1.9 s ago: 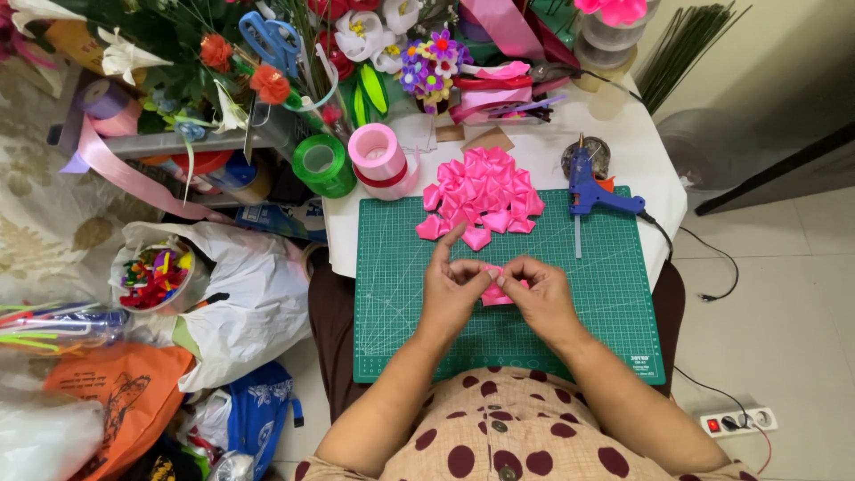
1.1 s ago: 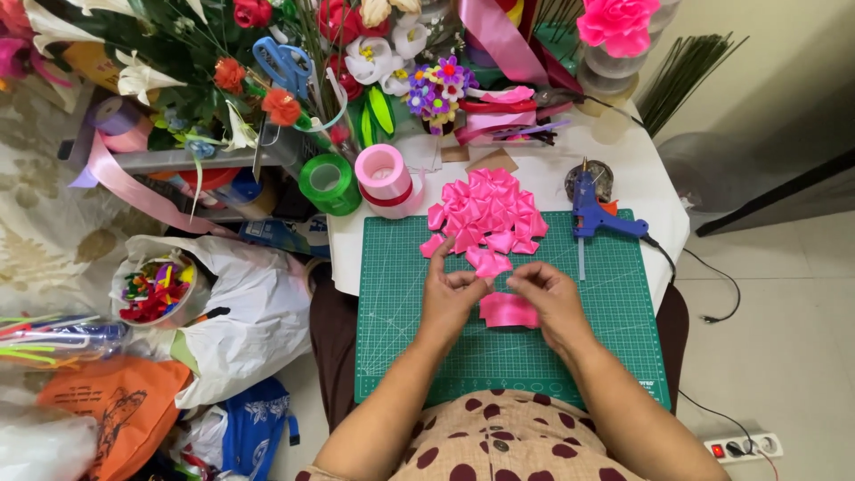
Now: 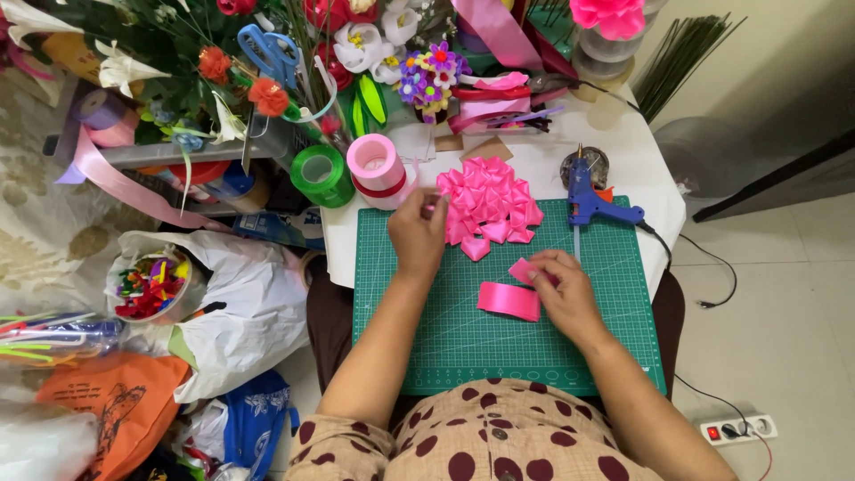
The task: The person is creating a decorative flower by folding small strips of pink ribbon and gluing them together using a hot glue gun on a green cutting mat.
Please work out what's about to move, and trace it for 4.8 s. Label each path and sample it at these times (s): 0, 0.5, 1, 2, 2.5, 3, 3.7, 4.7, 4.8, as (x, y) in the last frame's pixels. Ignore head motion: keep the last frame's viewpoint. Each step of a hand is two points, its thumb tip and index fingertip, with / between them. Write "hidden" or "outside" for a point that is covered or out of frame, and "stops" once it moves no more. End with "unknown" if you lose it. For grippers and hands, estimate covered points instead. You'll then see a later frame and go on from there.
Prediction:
blue hot glue gun: (586, 200) (586, 200) (586, 200) (586, 200) (582, 199) (594, 277) (571, 296) (567, 287) (580, 293)
pink ribbon strip: (522, 271) (510, 281) (475, 231) (445, 248) (470, 261) (477, 287) (486, 296) (486, 296) (476, 289)
left hand: (448, 198)/(443, 195) (508, 287)/(502, 274) (479, 239)/(472, 225) (436, 252)/(430, 252) (461, 265)/(457, 254) (468, 287)/(465, 261) (472, 296)/(470, 265) (471, 293)/(470, 263) (463, 287)/(459, 255)
right hand: (531, 273)/(527, 271) (536, 299)/(508, 295) (460, 294)/(465, 255) (579, 179)/(577, 181) (608, 217)/(603, 187) (580, 298)/(578, 268) (559, 309)/(555, 309) (564, 303)/(566, 307) (571, 312)/(572, 307)

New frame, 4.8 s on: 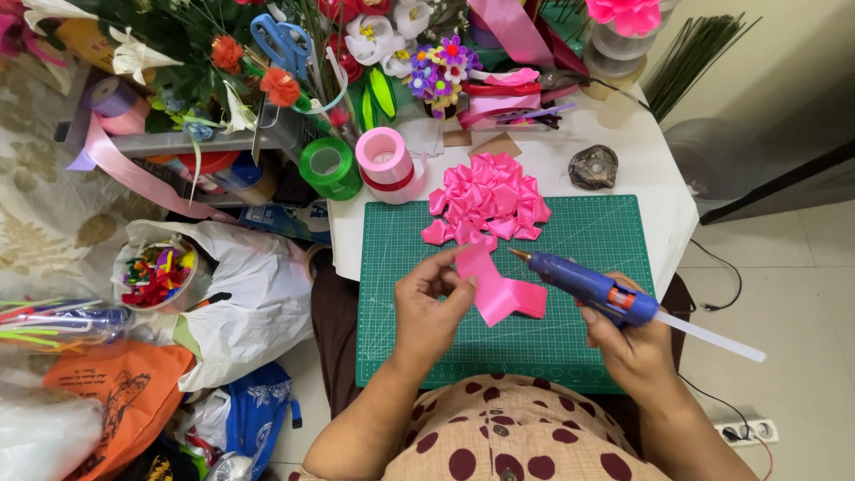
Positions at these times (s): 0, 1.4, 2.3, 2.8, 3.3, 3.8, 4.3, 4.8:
blue hot glue gun: (592, 287) (573, 305) (568, 284) (589, 182) (596, 202) stops
pink ribbon strip: (485, 283) (469, 273) (462, 265) (463, 254) (484, 265) (503, 286) stops
left hand: (471, 280)/(468, 249) (451, 268)/(440, 248) (442, 265)/(432, 241) (450, 253)/(445, 241) (476, 267)/(459, 230) (493, 283)/(485, 255) (497, 278)/(492, 262) (498, 285)/(493, 259)
right hand: (580, 307)/(580, 303) (567, 323)/(569, 319) (565, 304)/(571, 294) (603, 203)/(608, 170) (591, 213)/(591, 197) (513, 268)/(517, 253) (518, 276)/(507, 268) (511, 281)/(504, 273)

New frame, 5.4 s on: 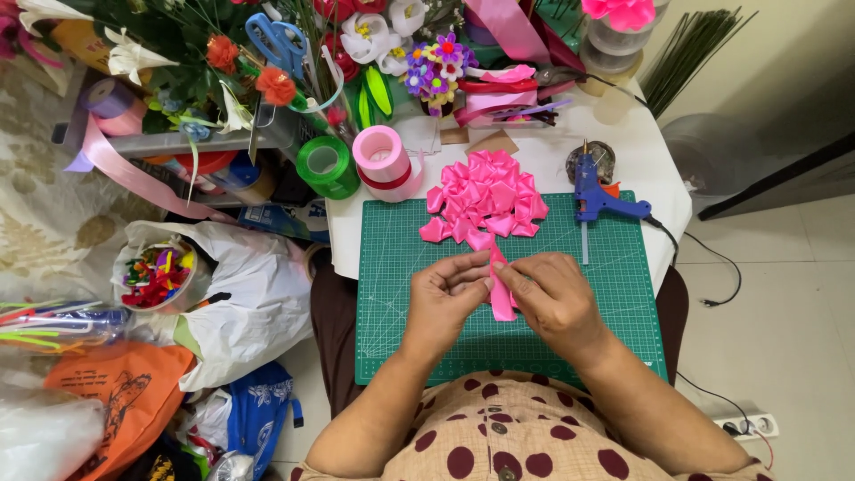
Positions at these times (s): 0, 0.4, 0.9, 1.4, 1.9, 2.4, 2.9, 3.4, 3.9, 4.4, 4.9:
left hand: (492, 282)/(488, 253) (488, 277)/(481, 245) (473, 273)/(461, 230) (483, 275)/(465, 232) (496, 287)/(482, 240) (506, 302)/(486, 241) (499, 276)/(477, 239) (505, 290)/(495, 245) (497, 278)/(489, 248) stops
right hand: (505, 280)/(493, 268) (516, 276)/(491, 267) (513, 277)/(485, 265) (528, 280)/(488, 266) (504, 280)/(503, 245) (507, 274)/(509, 234) (505, 288)/(507, 281) (525, 283)/(514, 269) (524, 264)/(521, 255) (518, 281)/(507, 280) (517, 283)/(506, 283)

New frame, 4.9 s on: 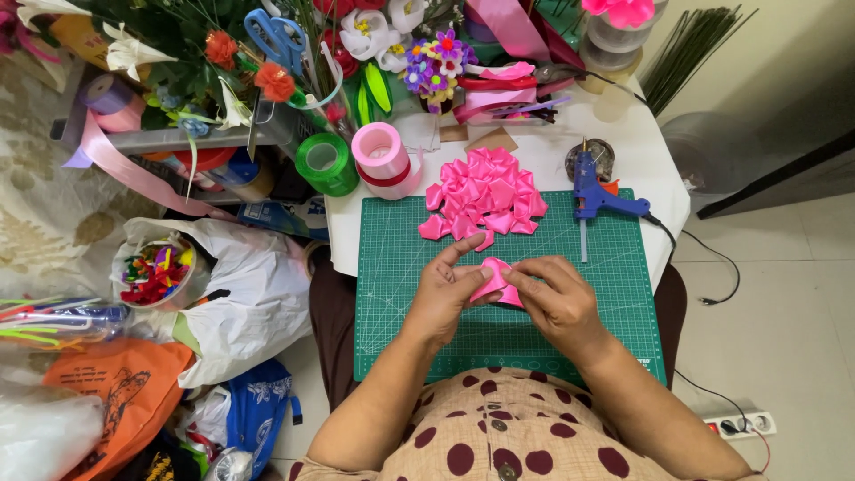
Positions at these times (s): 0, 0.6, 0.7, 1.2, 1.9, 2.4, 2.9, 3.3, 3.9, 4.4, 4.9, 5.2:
blue hot glue gun: (592, 194) (592, 194) (592, 194) (592, 194) (592, 194) (592, 194) (595, 204) (567, 309) (558, 307) stops
pink ribbon strip: (494, 278) (489, 278) (489, 275) (501, 271) (502, 285) (498, 265) (476, 253) (472, 250) (477, 253) stops
left hand: (492, 272)/(483, 240) (493, 270)/(477, 237) (489, 267)/(473, 237) (497, 263)/(465, 228) (505, 275)/(476, 233) (491, 273)/(468, 235) (469, 262)/(436, 222) (463, 261)/(424, 217) (468, 263)/(427, 219) stops
right hand: (515, 279)/(504, 279) (508, 290)/(494, 276) (506, 289)/(492, 276) (491, 283)/(489, 274) (509, 281)/(510, 280) (560, 225)/(558, 213) (595, 232)/(603, 199) (555, 328)/(559, 302) (548, 325)/(551, 306) stops

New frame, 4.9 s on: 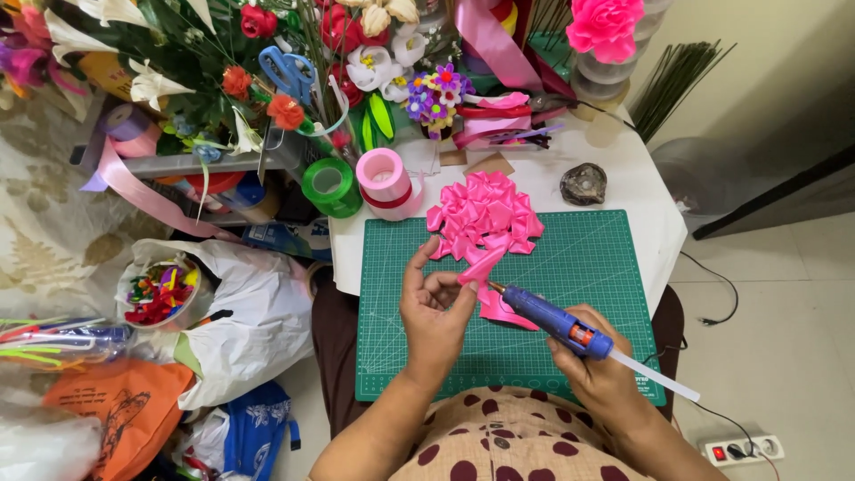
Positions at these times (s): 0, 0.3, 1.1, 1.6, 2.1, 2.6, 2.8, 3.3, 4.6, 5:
blue hot glue gun: (557, 322) (558, 320) (565, 316) (565, 314) (591, 198) (583, 205) stops
pink ribbon strip: (481, 270) (480, 271) (485, 272) (485, 271) (474, 264) (477, 264) (485, 266) (491, 271) (505, 281) (500, 281)
left hand: (474, 284)/(435, 241) (471, 283)/(435, 241) (478, 284)/(473, 267) (479, 284)/(473, 268) (468, 274)/(457, 255) (473, 274)/(461, 255) (479, 276)/(467, 255) (484, 283)/(472, 262) (508, 301)/(484, 260) (501, 300)/(481, 259)
right hand: (549, 340)/(552, 327) (551, 340)/(553, 326) (555, 336)/(557, 323) (555, 333)/(559, 324) (604, 217)/(606, 189) (591, 224)/(596, 207) (507, 303)/(502, 295) (501, 296)/(501, 294) (505, 295)/(513, 296) (520, 284)/(517, 257)

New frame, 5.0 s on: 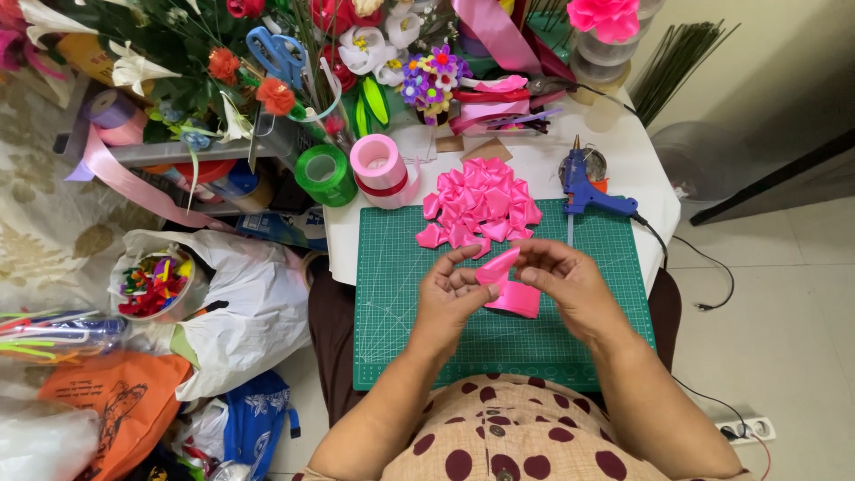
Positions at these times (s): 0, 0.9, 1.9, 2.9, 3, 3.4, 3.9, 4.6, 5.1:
pink ribbon strip: (497, 269) (504, 293) (502, 297) (492, 284) (494, 286) (496, 281) (499, 272) (496, 269) (487, 253)
left hand: (498, 288)/(478, 247) (502, 290)/(489, 250) (499, 286)/(485, 247) (491, 271)/(480, 252) (488, 276)/(477, 255) (491, 274)/(466, 236) (503, 276)/(464, 229) (498, 278)/(459, 238) (481, 262)/(451, 210)
right hand: (517, 272)/(514, 244) (513, 281)/(520, 252) (516, 284)/(511, 275) (507, 298)/(487, 286) (522, 285)/(499, 272) (509, 269)/(504, 261) (500, 265)/(501, 265) (505, 268)/(507, 271) (507, 264)/(502, 252)

